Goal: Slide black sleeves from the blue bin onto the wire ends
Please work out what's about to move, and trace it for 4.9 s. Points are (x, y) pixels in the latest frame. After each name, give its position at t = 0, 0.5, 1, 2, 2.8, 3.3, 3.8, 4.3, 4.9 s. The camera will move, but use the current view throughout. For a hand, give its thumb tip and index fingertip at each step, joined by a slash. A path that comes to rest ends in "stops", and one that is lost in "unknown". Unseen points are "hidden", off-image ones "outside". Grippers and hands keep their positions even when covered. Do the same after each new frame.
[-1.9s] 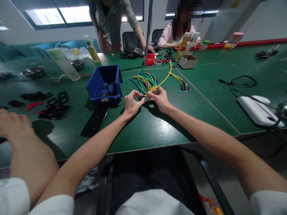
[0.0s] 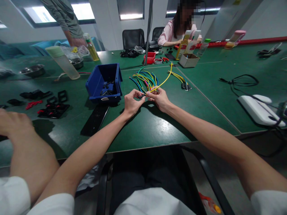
yellow-green wire: (163, 82) (163, 83) (163, 83) (163, 83) (163, 85) (161, 82) (157, 75) (156, 76) (153, 81)
black sleeve: (143, 96) (143, 96) (143, 96) (143, 96) (144, 95) (145, 96) (147, 99) stops
left hand: (145, 97)/(141, 97) (145, 98)/(141, 97) (145, 98)/(141, 97) (146, 98)/(142, 97) (143, 98)/(146, 96) (147, 99)/(145, 99) (150, 101)/(146, 102) (150, 101)/(146, 101) (146, 101)/(143, 103)
right hand: (147, 94)/(151, 91) (146, 94)/(151, 92) (146, 94)/(150, 92) (146, 94)/(150, 93) (147, 94)/(152, 92) (146, 93)/(149, 92) (145, 94)/(146, 91) (145, 93)/(146, 92) (144, 95)/(143, 93)

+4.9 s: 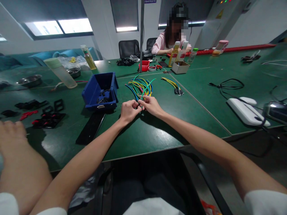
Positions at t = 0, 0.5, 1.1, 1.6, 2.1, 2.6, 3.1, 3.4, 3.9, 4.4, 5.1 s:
yellow-green wire: (146, 88) (147, 89) (144, 83) (142, 77) (144, 78) (148, 78) (156, 76) (163, 75) (165, 76) (165, 80) (169, 81)
black sleeve: (140, 105) (139, 106) (141, 104) (141, 105) (141, 106) (146, 101) (152, 98) (159, 98) (164, 94) hidden hidden
left hand: (141, 107)/(138, 109) (139, 106)/(138, 109) (142, 105)/(140, 105) (141, 105)/(140, 104) (141, 106)/(141, 104) (138, 106)/(141, 105) (139, 107)/(140, 102) (138, 107)/(138, 104) stops
right hand: (138, 102)/(137, 100) (138, 103)/(138, 97) (141, 103)/(139, 95) (141, 103)/(138, 96) (140, 103)/(139, 95) (145, 99)/(146, 91) (152, 96)/(154, 89) (159, 94)/(161, 88) (164, 91)/(166, 85) (170, 89)/(172, 85) (179, 88)/(178, 85)

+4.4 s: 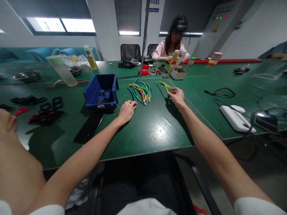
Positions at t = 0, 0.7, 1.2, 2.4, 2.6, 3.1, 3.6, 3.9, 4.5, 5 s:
blue wire: hidden hidden hidden hidden hidden hidden (146, 89) (144, 90) (161, 87) (166, 89)
left hand: (136, 107)/(138, 106) (137, 106)/(139, 106) (137, 106)/(139, 107) (137, 108)/(138, 108) (137, 107)/(138, 108) (138, 108)/(140, 108) (142, 112)/(145, 113) (142, 114)/(146, 115) (131, 101)/(134, 99) (106, 93)/(107, 88)
right hand: (169, 94)/(170, 90) (177, 93)/(176, 90) (177, 94)/(176, 92) (176, 94)/(176, 93) (176, 93)/(175, 92) (152, 97)/(153, 100) (146, 95)/(146, 103) (144, 96)/(143, 102) (155, 92)/(155, 96) (161, 91)/(160, 94)

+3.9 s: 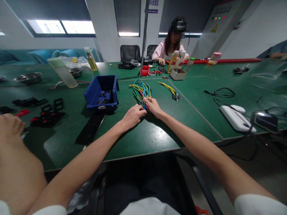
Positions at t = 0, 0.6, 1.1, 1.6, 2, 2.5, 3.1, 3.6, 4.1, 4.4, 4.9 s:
blue wire: (144, 91) (161, 88) (166, 90) stops
black sleeve: hidden hidden hidden hidden hidden hidden hidden (109, 95) (105, 93) (111, 92) (125, 95)
left hand: (142, 115)/(146, 115) (131, 103)/(134, 100) (107, 94)/(107, 90) (112, 101)/(111, 99) (113, 102)/(111, 101) (111, 102)/(110, 101) (109, 97)/(108, 94) (107, 96)/(110, 93) (106, 90)/(107, 84) (113, 90)/(113, 84) (126, 96)/(128, 93)
right hand: (144, 97)/(144, 102) (155, 93)/(155, 97) (162, 92)/(160, 95) (160, 92)/(159, 95) (159, 92)/(158, 95) (159, 93)/(158, 95) stops

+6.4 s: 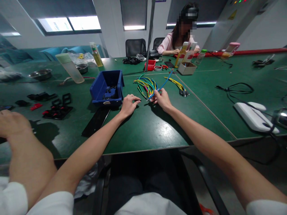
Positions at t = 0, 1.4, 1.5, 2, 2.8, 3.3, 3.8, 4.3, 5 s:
right hand: (154, 90)/(156, 92) (151, 93)/(156, 92) (151, 92)/(156, 92) (150, 93)/(155, 92) (150, 93)/(155, 93) stops

